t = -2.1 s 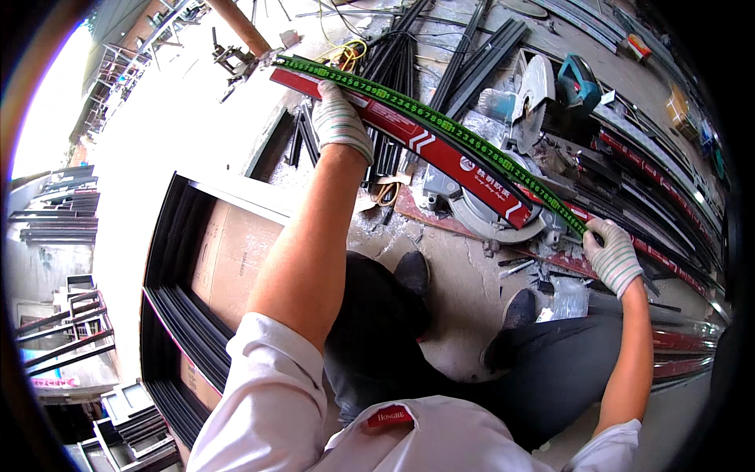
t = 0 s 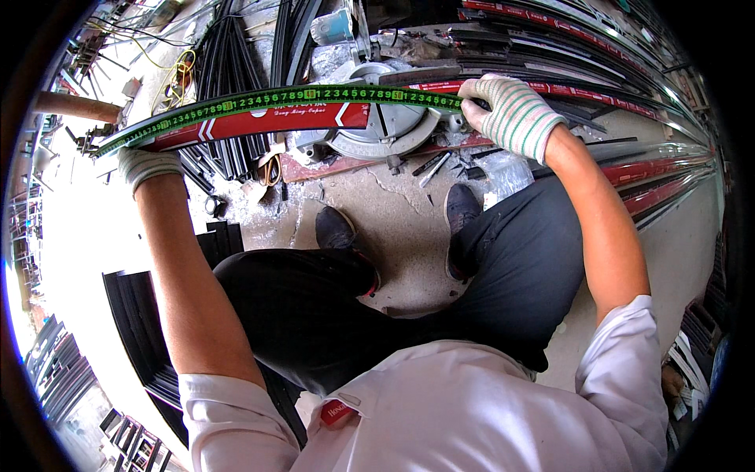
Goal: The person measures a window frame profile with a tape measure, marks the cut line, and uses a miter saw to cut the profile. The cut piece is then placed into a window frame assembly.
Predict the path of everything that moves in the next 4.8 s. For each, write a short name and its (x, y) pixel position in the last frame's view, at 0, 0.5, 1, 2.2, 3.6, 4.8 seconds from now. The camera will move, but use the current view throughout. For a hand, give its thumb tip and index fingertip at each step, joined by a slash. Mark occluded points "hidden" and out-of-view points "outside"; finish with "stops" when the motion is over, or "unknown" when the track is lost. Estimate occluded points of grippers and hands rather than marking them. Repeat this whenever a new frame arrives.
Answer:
green tape measure: (295, 96) (295, 95) (297, 95) (295, 96) (304, 92) (295, 57)
short red and black profile: hidden hidden hidden (241, 124) (245, 119) (265, 112)
right hand: (466, 104)/(467, 96) (465, 104)/(467, 95) (465, 104)/(466, 95) (466, 105)/(465, 95) (473, 104)/(472, 96) (479, 89)/(474, 84)

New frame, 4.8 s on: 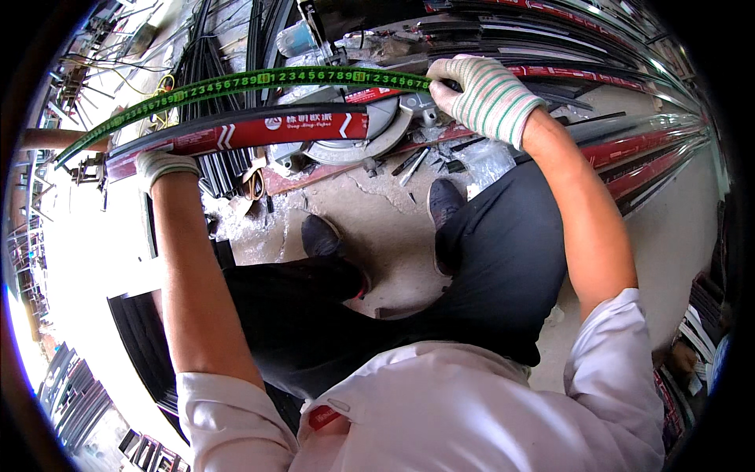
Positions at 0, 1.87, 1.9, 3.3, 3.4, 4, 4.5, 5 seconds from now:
green tape measure: (250, 80) (377, 137) (374, 140) (375, 111) (375, 112) (353, 115) (307, 143) (297, 142)
short red and black profile: (242, 130) (495, 150) stops
long red and black profile: (549, 72) (549, 72) (549, 72) (524, 48) (529, 48) (506, 41) (408, 58) (343, 98)
left hand: (128, 116)/(150, 100) (477, 152)/(483, 155) (480, 153)/(487, 156) (398, 114)/(389, 93) (400, 116)/(389, 93) (392, 109)/(382, 98) (279, 151)/(276, 141) (269, 169)/(264, 158)
right hand: (434, 82)/(431, 78) (493, 119)/(485, 108) (491, 119)/(483, 108) (475, 111)/(471, 114) (473, 114)/(471, 117) (469, 112)/(471, 116) (472, 116)/(470, 112) (463, 116)/(461, 111)

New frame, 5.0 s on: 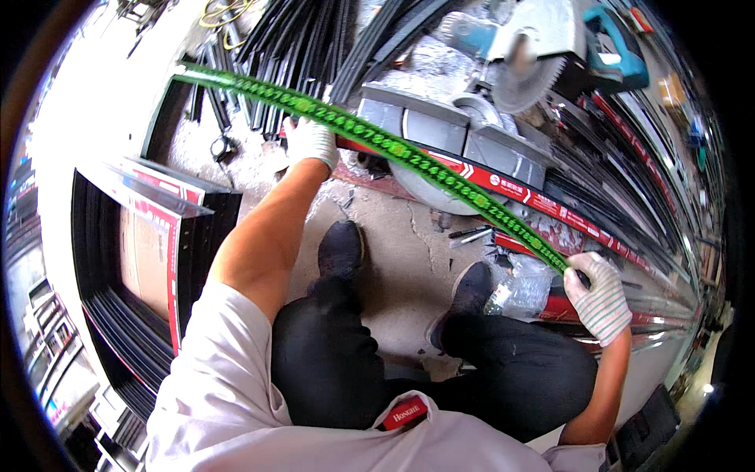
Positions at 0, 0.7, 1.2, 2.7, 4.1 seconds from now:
green tape measure: (395, 147) (415, 120) (413, 119) (470, 58) (495, 26)
long red and black profile: (519, 191) (440, 168) (433, 166) (376, 162) (411, 158)
left hand: (329, 135)/(330, 118) (301, 134)/(287, 122) (298, 126)/(291, 126) (296, 101)/(306, 105) (282, 101)/(311, 117)
right hand: (571, 273)/(572, 266) (574, 264)/(573, 260) (571, 257)/(570, 254) (583, 244)/(582, 242) (581, 229)/(580, 228)

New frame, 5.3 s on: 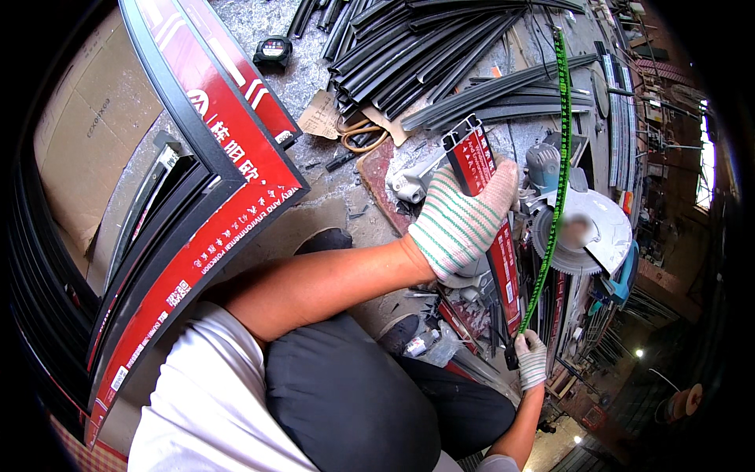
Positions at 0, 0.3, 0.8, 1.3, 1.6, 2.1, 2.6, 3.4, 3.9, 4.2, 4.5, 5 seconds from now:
green tape measure: (564, 177) (563, 179) (550, 206) (505, 222) (474, 207) (469, 165) (314, 124) (135, 302) (115, 301) (113, 308) (116, 292) (118, 276)
long red and black profile: (504, 265) (500, 264) (475, 256) (482, 262) (478, 257) (480, 268) stops
left hand: (510, 164)/(514, 200) (503, 158)/(509, 193) (428, 115)/(434, 133) (391, 83)/(392, 94) (383, 78)/(390, 90) (364, 167)/(360, 169) (286, 384)/(292, 353) (118, 350)/(108, 337) (104, 343)/(100, 334) (97, 342)/(97, 337) (91, 347)/(88, 338) (88, 341)/(89, 335)
right hand: (518, 335)/(516, 336) (518, 336)/(516, 335) (513, 346)/(512, 343) (500, 361)/(499, 358) (497, 361)/(499, 357) (511, 344)/(511, 338) (532, 282)/(532, 273) (463, 124)/(450, 111) (408, 78)/(383, 64) (390, 82)/(374, 73) (354, 79)/(336, 65) (340, 88)/(350, 80)

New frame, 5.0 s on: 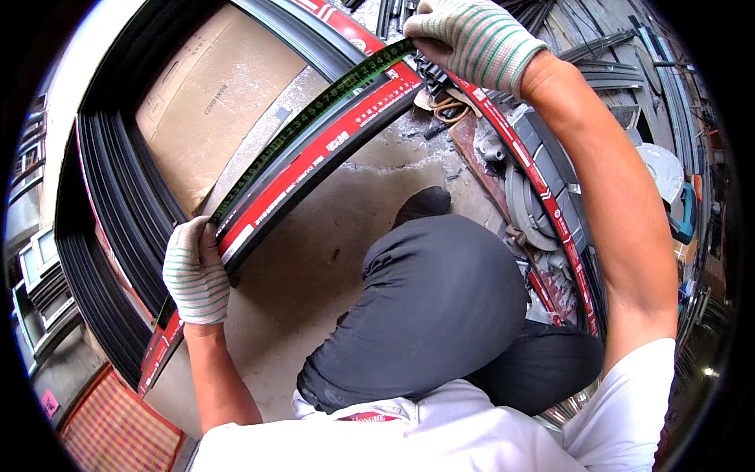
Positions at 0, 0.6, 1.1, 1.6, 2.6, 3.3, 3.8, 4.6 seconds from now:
green tape measure: (277, 144) (282, 140) (283, 140) (283, 140) (292, 129) (500, 126) (522, 175) (511, 167)
left hand: (206, 226)/(209, 222) (205, 229)/(204, 226) (203, 228)/(205, 224) (205, 227)/(206, 227) (199, 216)/(200, 213) (528, 143)/(543, 114) (506, 160)/(521, 144) (487, 137)/(500, 119)
right hand: (429, 44)/(433, 40) (426, 47)/(426, 41) (426, 47)/(426, 42) (425, 48)/(426, 41) (438, 50)/(436, 42) (585, 245)/(584, 239) (575, 262)/(575, 258) (567, 254)/(566, 251)

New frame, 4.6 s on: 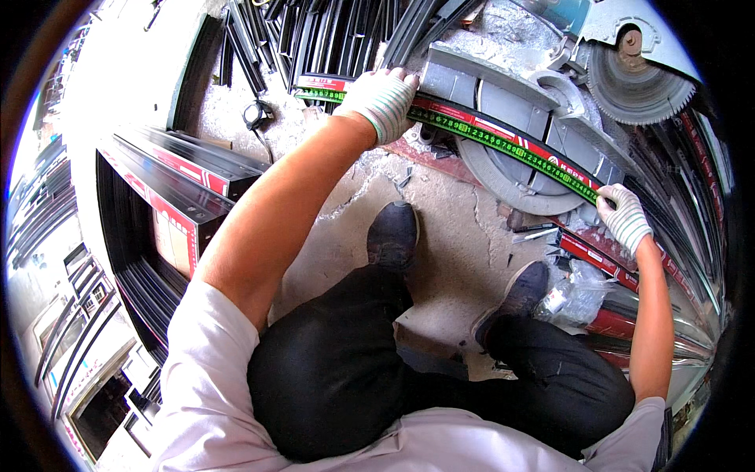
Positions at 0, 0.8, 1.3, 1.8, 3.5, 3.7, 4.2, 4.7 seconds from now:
green tape measure: (466, 130) (467, 128) (483, 132) (482, 131) (461, 121) (462, 122) (461, 120) (473, 124)
long red and black profile: (549, 159) (582, 180) (587, 186) (583, 184) (561, 169) (559, 169) (558, 167) (567, 171)
left hand: (409, 118)/(411, 85) (382, 100)/(393, 87) (381, 100)/(394, 80) (374, 99)/(388, 80) (344, 96)/(361, 77) (346, 94)/(360, 77) (348, 98)/(361, 80) (388, 116)/(417, 79)
right hand: (602, 200)/(600, 195) (596, 198)/(596, 192) (593, 193)/(596, 188) (593, 191)/(596, 188) (575, 178)/(577, 174) stops

